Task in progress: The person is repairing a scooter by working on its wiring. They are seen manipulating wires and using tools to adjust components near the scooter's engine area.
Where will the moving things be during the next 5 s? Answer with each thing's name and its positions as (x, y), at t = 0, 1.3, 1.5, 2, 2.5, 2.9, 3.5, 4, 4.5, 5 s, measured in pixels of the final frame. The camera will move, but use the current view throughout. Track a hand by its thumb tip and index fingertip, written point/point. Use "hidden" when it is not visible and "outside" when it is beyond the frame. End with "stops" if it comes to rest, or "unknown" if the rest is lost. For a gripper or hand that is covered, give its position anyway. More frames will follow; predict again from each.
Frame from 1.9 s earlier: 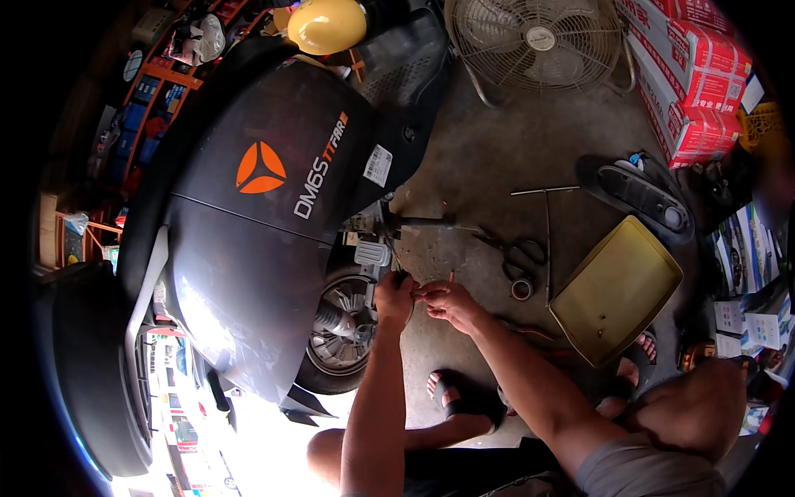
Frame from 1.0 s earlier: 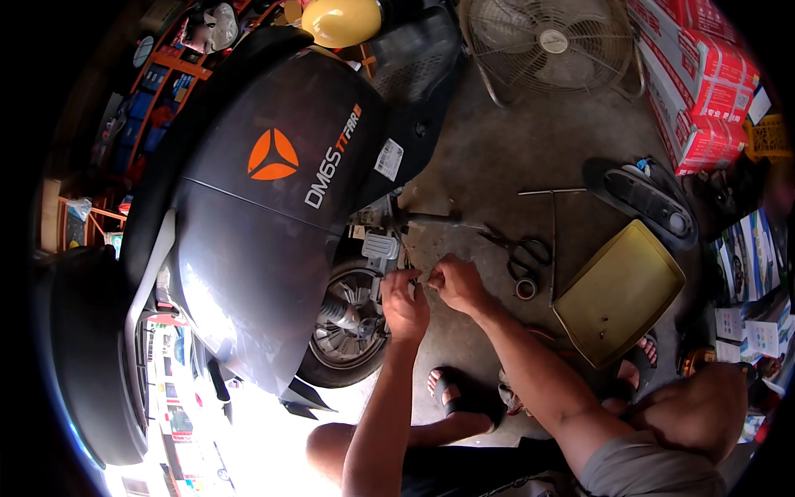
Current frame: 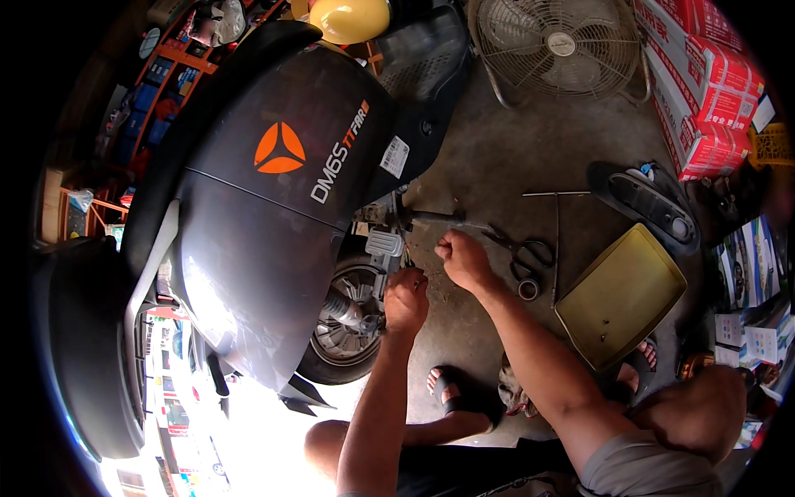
left hand: (422, 283)/(421, 276) (424, 282)/(422, 279) (424, 280)/(423, 277) (428, 280)/(426, 274) (421, 275)/(416, 273) (420, 276)/(415, 273) (421, 273)/(415, 272) (420, 271)/(415, 270) (418, 271)/(416, 266) (415, 266)/(415, 268)
right hand: (441, 248)/(443, 247) (414, 249)/(418, 248) (419, 251)/(423, 250) (426, 252)/(429, 251) (425, 268)/(425, 267) (422, 270)/(421, 269) (424, 272)/(420, 270) (424, 266)/(426, 267) stops

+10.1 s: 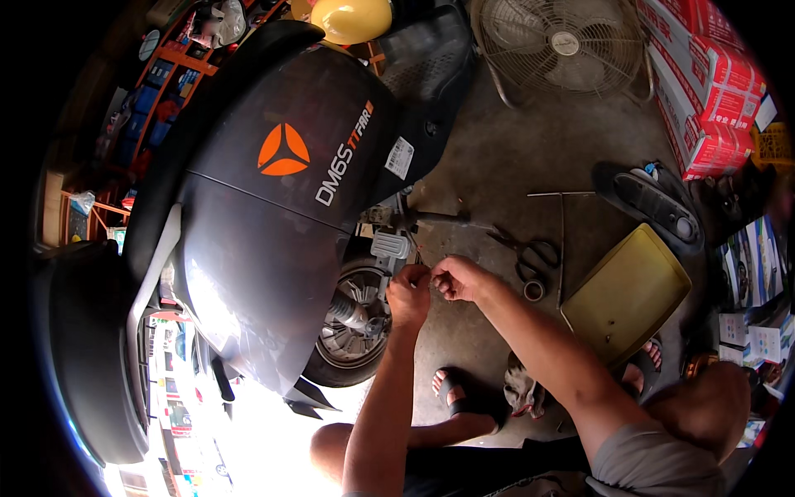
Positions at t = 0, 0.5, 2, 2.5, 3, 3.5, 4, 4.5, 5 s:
right hand: (433, 272)/(436, 275) (442, 276)/(438, 268) (435, 272)/(438, 278) (441, 276)/(439, 269) (442, 270)/(443, 273) (439, 274)/(440, 271) (445, 258)/(447, 262) (440, 271)/(440, 269) (439, 274)/(439, 274)

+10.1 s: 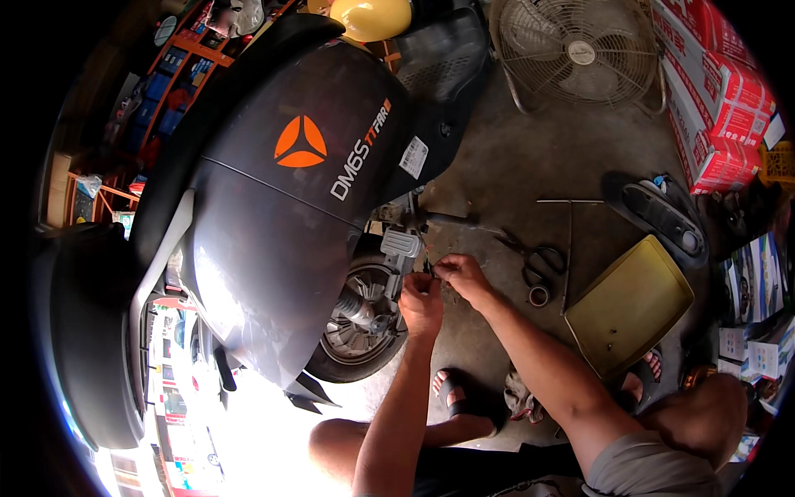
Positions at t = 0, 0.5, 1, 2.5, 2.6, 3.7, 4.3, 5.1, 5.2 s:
roll of black electrical tape: (538, 297) (538, 297) (538, 297) (461, 294) (462, 294) (451, 267) stops
left hand: (436, 281)/(426, 280) (435, 289)/(429, 285) (489, 327)/(489, 322) (447, 294)/(440, 287) (449, 293)/(442, 287) (429, 291)/(424, 283) (440, 286)/(435, 274) (439, 276)/(439, 271) (438, 275)/(438, 271)
right hand: (434, 268)/(435, 270) (446, 260)/(446, 264) (542, 265)/(538, 263) (459, 299)/(463, 293) (458, 300)/(462, 294) (448, 267)/(449, 264) stops

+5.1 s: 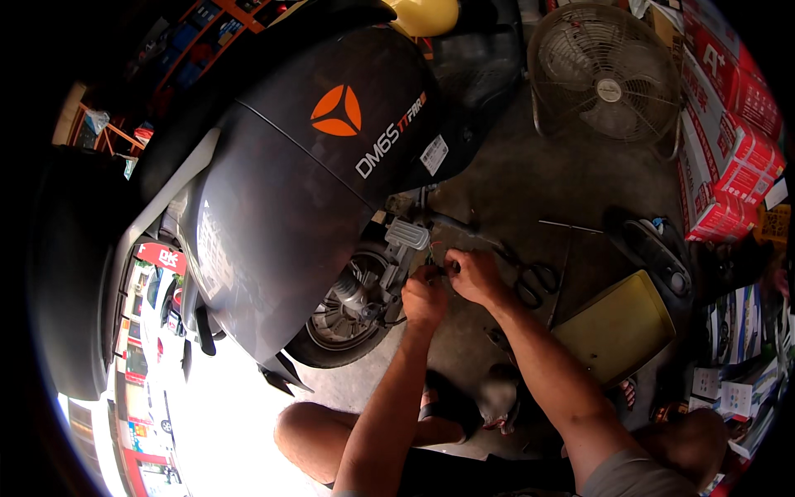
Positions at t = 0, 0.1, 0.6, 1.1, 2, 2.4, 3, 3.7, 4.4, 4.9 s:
roll of black electrical tape: (452, 267) (451, 268) (451, 271) (451, 273) (471, 277) (480, 274) (481, 274) (476, 289) (497, 333) hidden
left hand: (436, 275)/(436, 269) (435, 274)/(435, 270) (439, 270)/(433, 270) (435, 271)/(432, 270) (436, 272)/(432, 271) (437, 272)/(433, 270) (455, 292)/(448, 286) (459, 274)/(456, 281) (467, 290)/(461, 278) (462, 292)/(464, 285)
right hand: (450, 268)/(451, 265) (451, 268)/(451, 266) (448, 267)/(449, 266) (450, 273)/(451, 265) (468, 279)/(465, 271) (471, 277)/(473, 273) (473, 274)/(474, 274) (470, 277)/(466, 278) (497, 311)/(505, 313) (448, 271)/(450, 275)

